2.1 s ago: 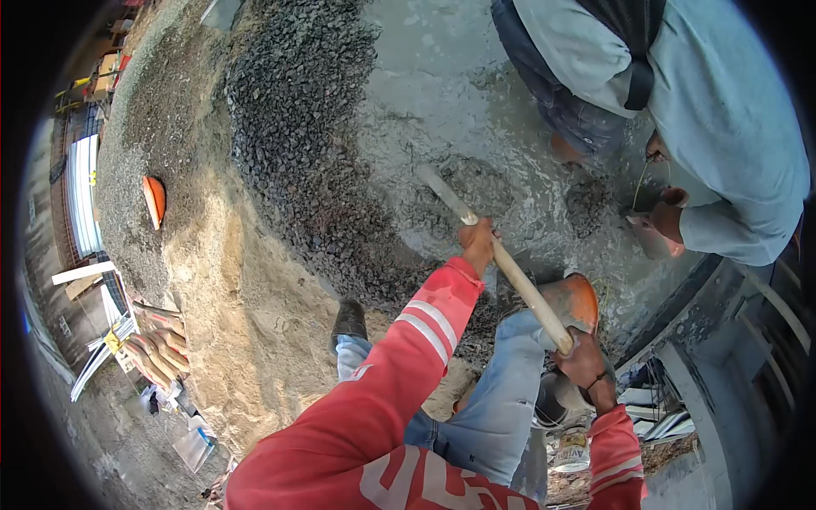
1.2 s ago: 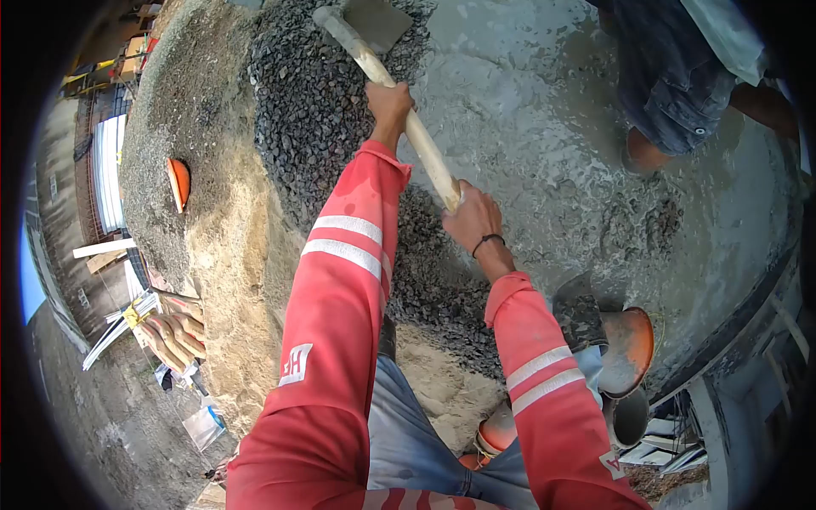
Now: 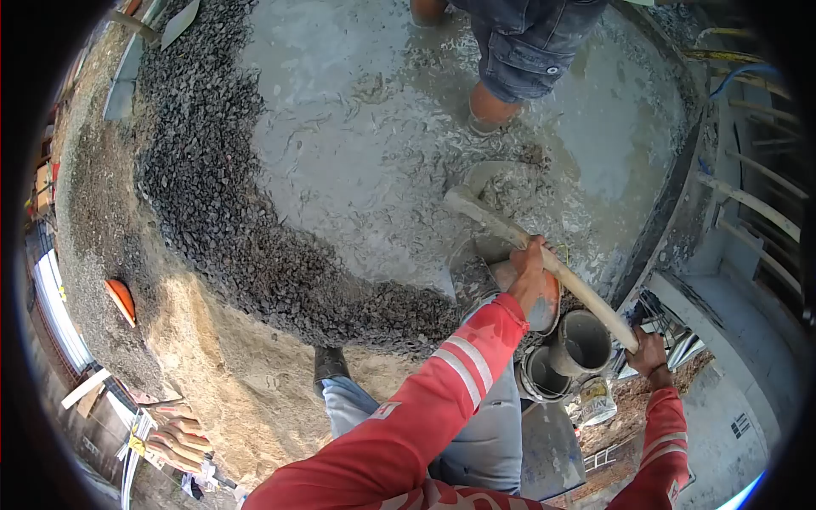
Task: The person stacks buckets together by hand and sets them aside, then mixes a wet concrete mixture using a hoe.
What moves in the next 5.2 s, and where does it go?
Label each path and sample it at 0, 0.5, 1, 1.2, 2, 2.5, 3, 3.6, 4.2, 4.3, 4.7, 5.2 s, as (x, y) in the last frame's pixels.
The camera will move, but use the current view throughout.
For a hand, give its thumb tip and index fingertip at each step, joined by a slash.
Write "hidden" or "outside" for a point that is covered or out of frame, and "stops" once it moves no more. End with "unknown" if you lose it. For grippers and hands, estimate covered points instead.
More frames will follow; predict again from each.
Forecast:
wooden-handled hoe: (525, 245) (223, 216) (333, 272) (362, 266) (259, 232) (352, 269) (452, 254) (309, 194) (379, 234) (381, 232) (363, 228) (364, 238)
left hand: (536, 237)/(534, 239) (241, 204)/(237, 201) (352, 264)/(353, 270) (384, 264)/(383, 270) (272, 230)/(263, 227) (371, 266)/(372, 272) (463, 254)/(455, 254) (330, 197)/(326, 200) (418, 254)/(405, 255) (417, 246)/(410, 249) (399, 233)/(401, 237) (396, 231)/(398, 233)
right hand: (624, 350)/(630, 331) (365, 313)/(365, 291) (394, 382)/(404, 361) (439, 382)/(447, 362) (397, 334)/(400, 312) (431, 368)/(439, 352) (555, 365)/(561, 346) (363, 287)/(372, 268) (443, 337)/(452, 315) (447, 323)/(455, 303) (422, 306)/(435, 296) (428, 301)/(439, 290)

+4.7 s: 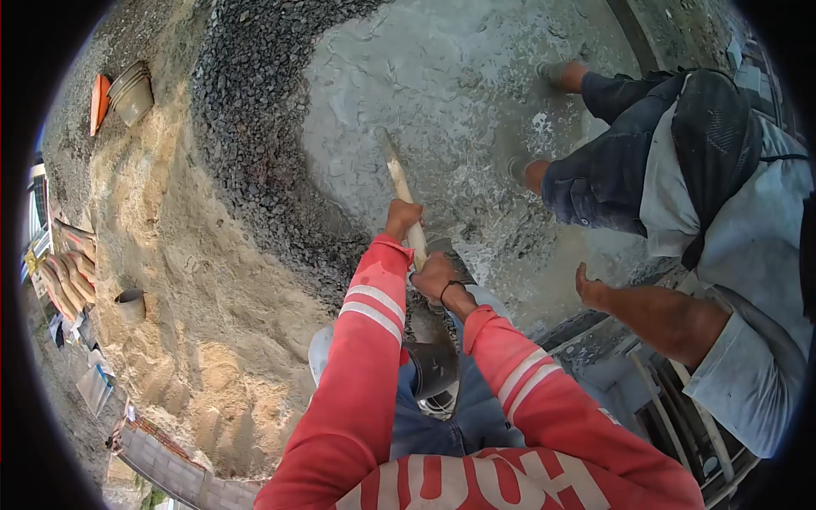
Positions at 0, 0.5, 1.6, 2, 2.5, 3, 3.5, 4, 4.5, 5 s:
wooden-handled hoe: (400, 185) (394, 193) (496, 256) (564, 292) (523, 290) (484, 287) (461, 286) (583, 291) (511, 246) (499, 208)
left hand: (419, 207)/(418, 211) (417, 204)/(416, 206) (498, 246)/(481, 250) (576, 290)/(560, 292) (535, 283)/(518, 289) (511, 304)/(489, 305) (470, 275)/(452, 282) (588, 279)/(586, 280) (535, 243)/(517, 243) (505, 205)/(487, 209)
right hand: (416, 275)/(427, 272) (420, 273)/(430, 270) (564, 320)/(564, 305) (625, 335)/(624, 319) (590, 338)/(589, 324) (565, 338)/(564, 324) (532, 337)/(531, 324) (648, 323)/(647, 311) (575, 286)/(574, 271) (549, 269)/(547, 256)

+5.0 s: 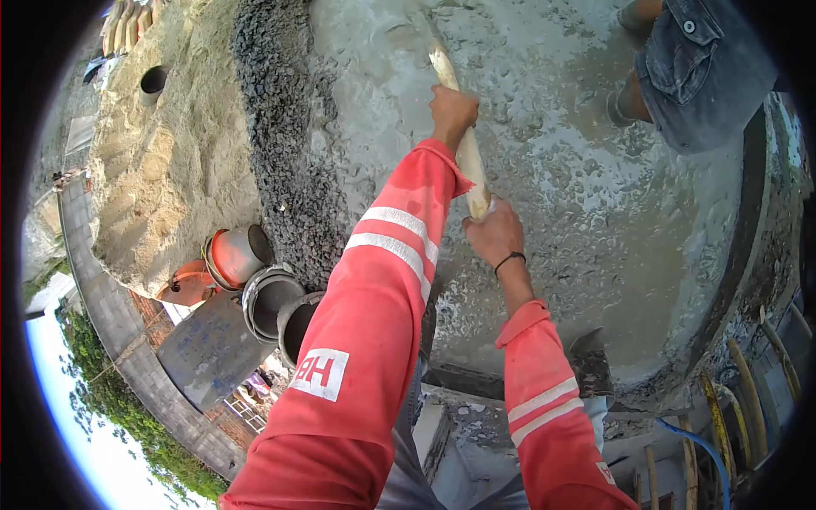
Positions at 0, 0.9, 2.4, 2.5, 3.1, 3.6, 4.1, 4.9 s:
wooden-handled hoe: (446, 76) (490, 142) (586, 345) (561, 319) (471, 162) (307, 92) (354, 161) (504, 307)
left hand: (468, 101)/(443, 95) (508, 171)/(476, 155) (610, 346)/(602, 339) (587, 321)/(581, 318) (488, 166)/(477, 157) (332, 93)/(328, 99) (384, 168)/(366, 170) (524, 310)/(519, 311)
right hand: (467, 221)/(482, 204) (482, 306)/(493, 289) (616, 465)/(626, 453) (613, 451)/(624, 437) (530, 384)/(543, 363) (339, 211)/(356, 191) (391, 316)/(411, 293) (572, 444)/(586, 421)

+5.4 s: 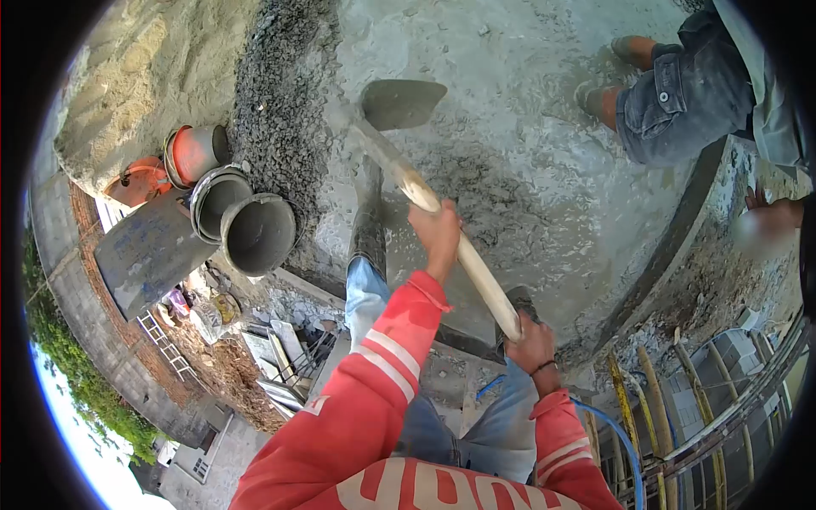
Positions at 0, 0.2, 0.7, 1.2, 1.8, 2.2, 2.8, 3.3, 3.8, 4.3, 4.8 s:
wooden-handled hoe: (426, 199) (458, 186) (461, 178) (414, 21) (484, 163) (505, 280) (525, 300) (322, 135) (421, 261) (346, 80) (389, 146)
left hand: (451, 203)/(441, 198) (473, 197)/(464, 198) (478, 182)/(454, 165) (439, 47)/(413, 34) (493, 177)/(480, 177) (530, 280)/(524, 274) (537, 298)/(533, 298) (340, 137)/(322, 137) (434, 262)/(415, 253) (359, 83)/(336, 82) (414, 155)/(395, 153)
right hand: (510, 336)/(518, 317) (501, 327)/(511, 311) (501, 337)/(515, 316) (408, 133)/(415, 132) (501, 310)/(510, 294) (550, 390)/(557, 378) (554, 416)/(561, 404) (374, 253)/(381, 238) (468, 381)/(478, 362) (381, 184)/(392, 173) (418, 280)/(436, 261)

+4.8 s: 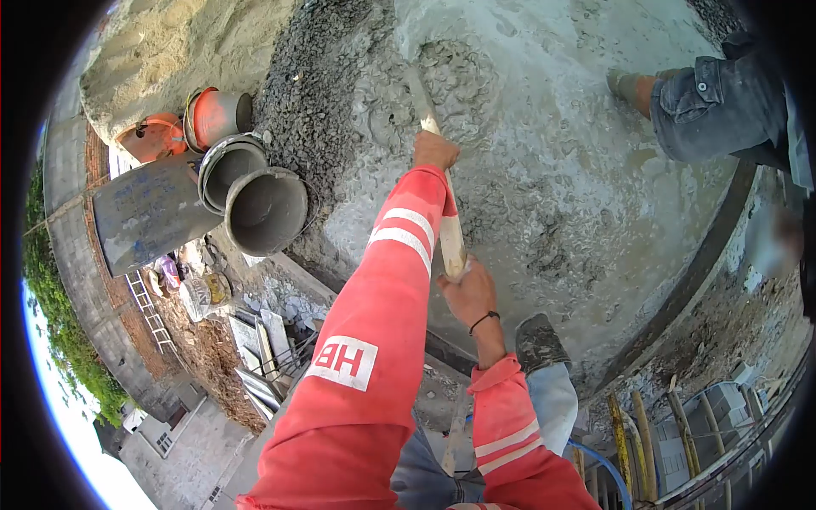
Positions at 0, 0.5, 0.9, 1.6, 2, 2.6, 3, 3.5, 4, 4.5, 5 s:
wooden-handled hoe: (432, 133) (503, 282) (524, 280) (332, 82) (398, 168) (531, 221) (526, 205) (406, 211) (517, 285) (577, 316) (551, 326)
left hand: (454, 151)/(433, 146) (524, 281)/(519, 273) (534, 280)/(531, 281) (356, 97)/(336, 95) (417, 171)/(407, 176) (555, 222)/(539, 214) (533, 213)/(523, 211) (427, 210)/(410, 203) (531, 286)/(515, 281) (586, 332)/(580, 331) (562, 342)/(557, 341)
right hand: (442, 283)/(463, 267) (539, 411)/(552, 394) (553, 414)/(564, 399) (402, 249)/(410, 231) (458, 311)/(469, 296) (573, 373)/(586, 350) (550, 347)/(564, 328) (499, 345)/(508, 323) (571, 404)/(579, 387) (559, 435)/(572, 426) (553, 444)/(564, 437)

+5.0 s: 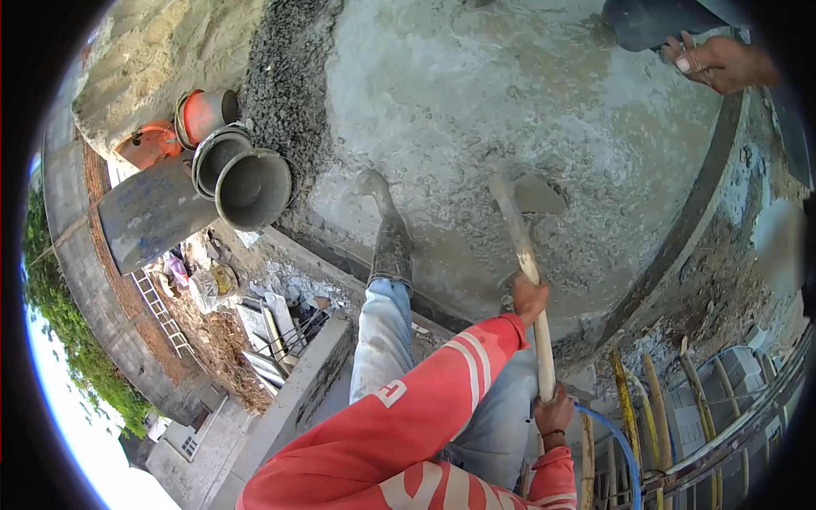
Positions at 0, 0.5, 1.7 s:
wooden-handled hoe: (529, 270) (466, 234) outside
left hand: (544, 287)/(539, 287) (462, 264)/(459, 252) (123, 161)/(131, 155)
right hand: (542, 399)/(553, 391) (539, 410)/(554, 401) (174, 45)/(186, 41)

